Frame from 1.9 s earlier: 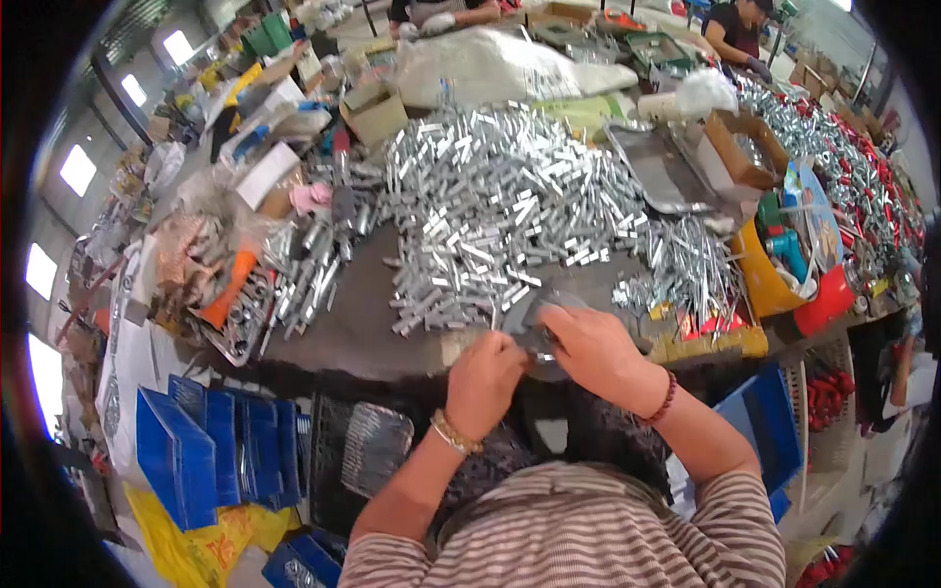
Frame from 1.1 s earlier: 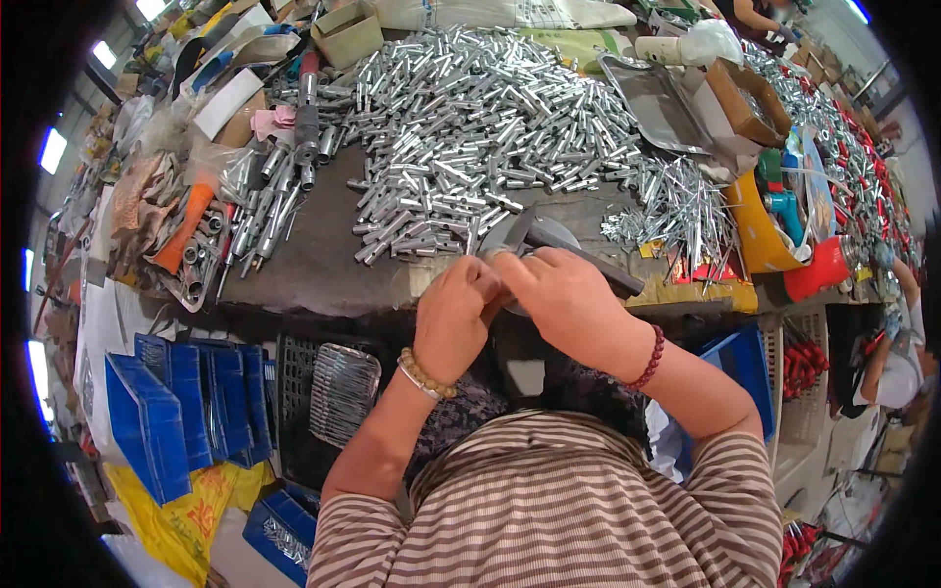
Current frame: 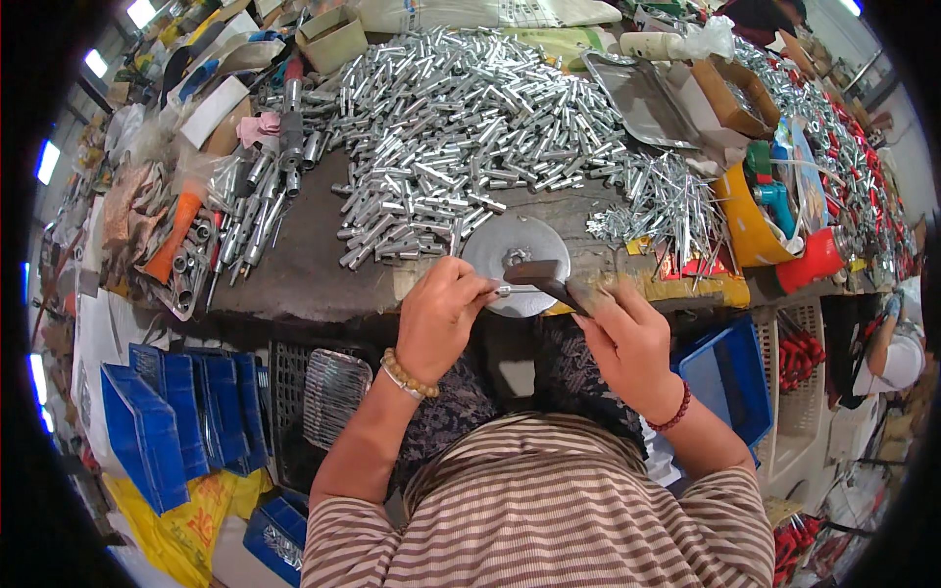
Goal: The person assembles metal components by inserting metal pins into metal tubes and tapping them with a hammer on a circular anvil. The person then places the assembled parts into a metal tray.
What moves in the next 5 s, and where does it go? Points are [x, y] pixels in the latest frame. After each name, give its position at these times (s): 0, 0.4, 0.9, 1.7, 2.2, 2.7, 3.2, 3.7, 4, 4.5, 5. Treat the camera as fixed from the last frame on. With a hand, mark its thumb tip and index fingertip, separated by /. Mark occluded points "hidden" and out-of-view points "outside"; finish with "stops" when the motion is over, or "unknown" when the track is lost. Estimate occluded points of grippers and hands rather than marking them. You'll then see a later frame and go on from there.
dark metal hammer: [559, 288] [541, 249] [548, 252] stops
silver metal tube: [497, 291] [508, 293] [493, 298] [470, 313] hidden hidden hidden hidden hidden hidden hidden
thin metal pin: [532, 290] [546, 294] [527, 316] [489, 355] hidden hidden hidden hidden hidden hidden hidden
silver metal tube: hidden hidden hidden hidden hidden hidden hidden hidden [403, 276] [492, 298] [492, 294]
left hand: [484, 296]/[489, 283] [493, 299]/[494, 288] [492, 304]/[487, 274] [480, 338]/[449, 302] [337, 411]/[328, 406] [326, 402]/[314, 401] [288, 341]/[282, 336] [388, 276]/[380, 260] [405, 291]/[399, 278] [485, 308]/[482, 294] [489, 302]/[484, 289]
right hand: [583, 320]/[579, 294] [579, 286]/[563, 258] [543, 331]/[555, 319] [495, 377]/[493, 356] [504, 385]/[491, 360] [503, 390]/[491, 370] [501, 391]/[495, 372] [528, 382]/[525, 363] [675, 267]/[671, 260] [645, 263]/[644, 255] [552, 300]/[551, 296]

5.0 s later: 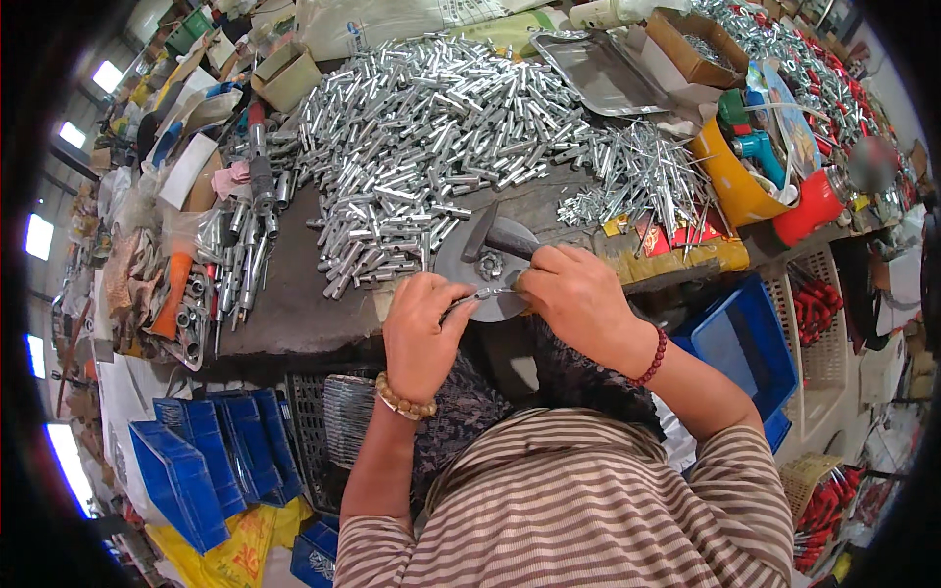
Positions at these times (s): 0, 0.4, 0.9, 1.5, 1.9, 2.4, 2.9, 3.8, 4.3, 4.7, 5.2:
dark metal hammer: [513, 244] [513, 244] [513, 244] [513, 244] [513, 244] [513, 244] [513, 244] [547, 288] [526, 307] [519, 253] [521, 241]
thin metal pin: [504, 290] [502, 296] [522, 295] [525, 289] [524, 295] [509, 298] [493, 301] [514, 293] [526, 285] [515, 291] [504, 336]
left hand: [472, 305]/[465, 293] [468, 310]/[466, 296] [469, 315]/[465, 302] [473, 307]/[467, 297] [475, 313]/[472, 301] [471, 307]/[467, 300] [475, 308]/[470, 302] [473, 309]/[470, 296] [468, 306]/[464, 296] [468, 314]/[466, 301] [463, 320]/[443, 282]
right hand: [535, 293]/[532, 290] [526, 295]/[524, 291] [558, 246]/[559, 242] [566, 218]/[558, 206] [567, 216]/[563, 211] [485, 291]/[462, 268] [498, 292]/[478, 262] [571, 320]/[538, 294] [566, 331]/[534, 313] [552, 278]/[530, 252] [522, 362]/[523, 343]

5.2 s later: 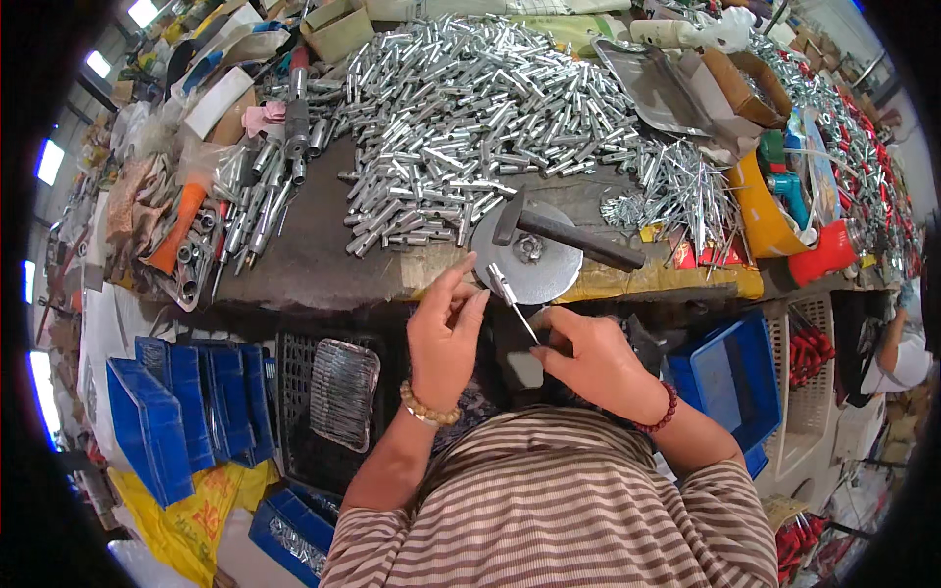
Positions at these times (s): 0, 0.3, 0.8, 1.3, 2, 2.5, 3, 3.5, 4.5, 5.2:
thin metal pin: [525, 323] [510, 340] hidden hidden hidden hidden hidden hidden hidden hidden
silver metal tube: hidden hidden hidden hidden hidden hidden hidden [405, 244] [499, 276] [506, 279]
left hand: [488, 300]/[474, 258] [490, 312]/[462, 274] [359, 392]/[343, 386] [339, 401]/[327, 400] [354, 337]/[357, 335] [498, 344]/[490, 337] [411, 255]/[411, 243] [407, 252]/[406, 241] [492, 282]/[490, 270] [494, 284]/[498, 270]
right hand: [539, 352]/[543, 333] [513, 372]/[512, 349] [526, 372]/[508, 335] [520, 377]/[506, 350] [528, 378]/[518, 361] [522, 375]/[515, 359] [515, 384]/[508, 363] [639, 291]/[645, 288] [553, 288]/[549, 284] [550, 293]/[538, 277]

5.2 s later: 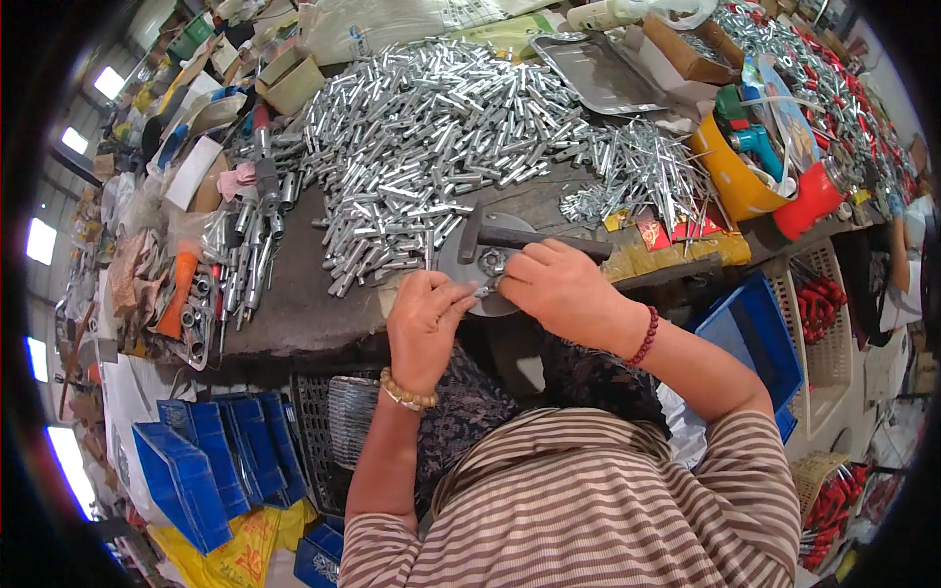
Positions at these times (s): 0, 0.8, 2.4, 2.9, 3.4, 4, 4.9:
dark metal hammer: [522, 240] [522, 240] [522, 240] [516, 236] [525, 295] [531, 266] [523, 250]
silver metal tube: [479, 294] [481, 291] hidden [481, 291] [469, 297] [480, 292] [462, 310]
thin metal pin: [496, 284] [517, 287] hidden [524, 288] [520, 285] [515, 283] [489, 349]
left hand: [470, 301]/[470, 287] [471, 299]/[469, 286] [447, 302]/[447, 286] [470, 299]/[468, 286] [470, 302]/[469, 289] [469, 301]/[471, 288] [465, 328]/[436, 297]
right hand: [524, 300]/[510, 287] [583, 220]/[580, 216] [453, 304]/[439, 279] [552, 256]/[534, 232] [569, 315]/[545, 294] [561, 296]/[534, 262] [499, 377]/[499, 358]

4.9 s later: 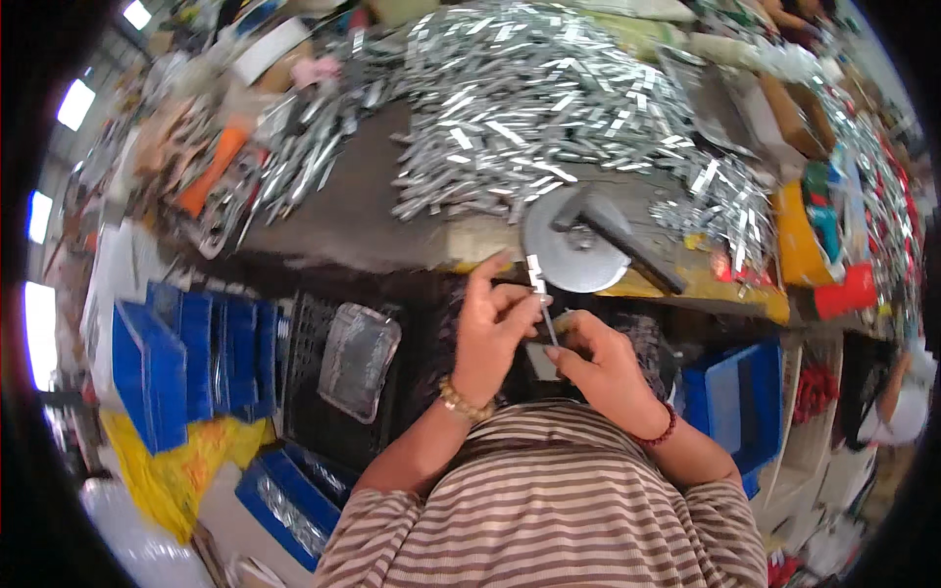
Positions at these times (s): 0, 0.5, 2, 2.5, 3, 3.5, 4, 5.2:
silver metal tube: hidden hidden hidden hidden [440, 204] [520, 246] [578, 245] [561, 266]
left hand: [537, 294]/[511, 253] [372, 355]/[358, 347] [368, 274]/[355, 270] [454, 231]/[440, 210] [447, 210]/[444, 197] [512, 257]/[512, 244] [580, 262]/[570, 246] [552, 276]/[551, 261]
right hand: [550, 354]/[555, 336] [559, 364]/[552, 323] [574, 344]/[564, 324] [559, 367]/[557, 345] [576, 366]/[574, 340] [749, 293]/[754, 282] [752, 270]/[755, 253] [607, 283]/[610, 277]

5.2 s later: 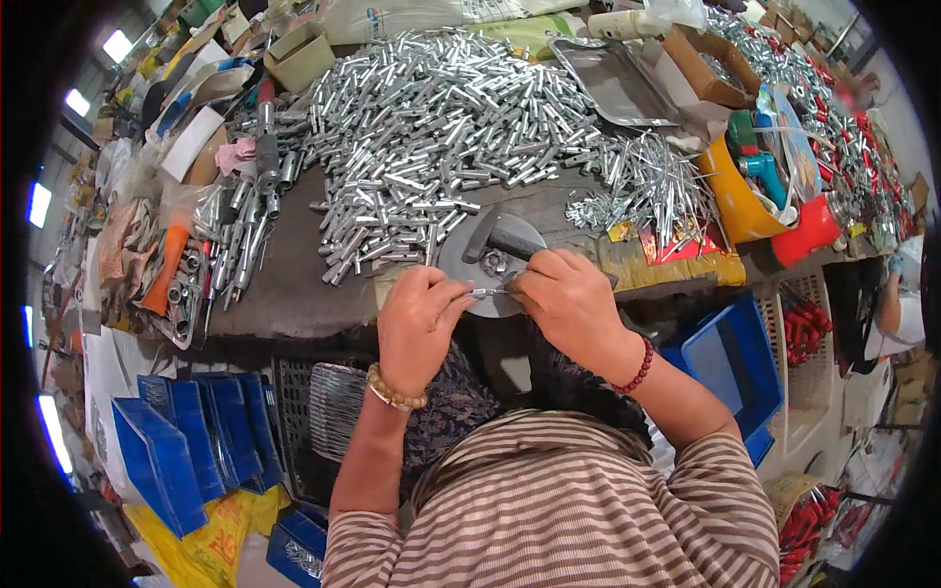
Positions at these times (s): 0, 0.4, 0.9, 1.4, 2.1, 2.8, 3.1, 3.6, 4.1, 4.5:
dark metal hammer: [518, 245] [518, 245] [518, 245] [518, 245] [518, 245] [518, 243] [533, 269] [530, 262] [531, 251] [531, 251]
silver metal tube: [475, 293] [470, 290] [474, 295] [470, 296] [477, 294] [477, 292] [476, 293] [477, 291] [472, 299] [460, 308]
thin metal pin: [498, 291] [492, 289] [490, 287] [512, 292] [489, 295] [511, 289] [514, 290] [512, 282] [501, 329] [484, 348]
left hand: [469, 304]/[464, 291] [462, 297]/[460, 284] [466, 302]/[465, 287] [459, 301]/[462, 287] [470, 301]/[467, 287] [464, 298]/[467, 282] [459, 300]/[466, 281] [460, 299]/[466, 281] [459, 305]/[447, 270] [465, 330]/[438, 294]
right hand: [523, 296]/[524, 290] [524, 297]/[516, 288] [513, 298]/[504, 289] [603, 239]/[605, 236] [497, 295]/[499, 279] [533, 277]/[525, 253] [563, 290]/[547, 260] [552, 291]/[530, 258] [521, 346]/[526, 333] [498, 372]/[495, 356]

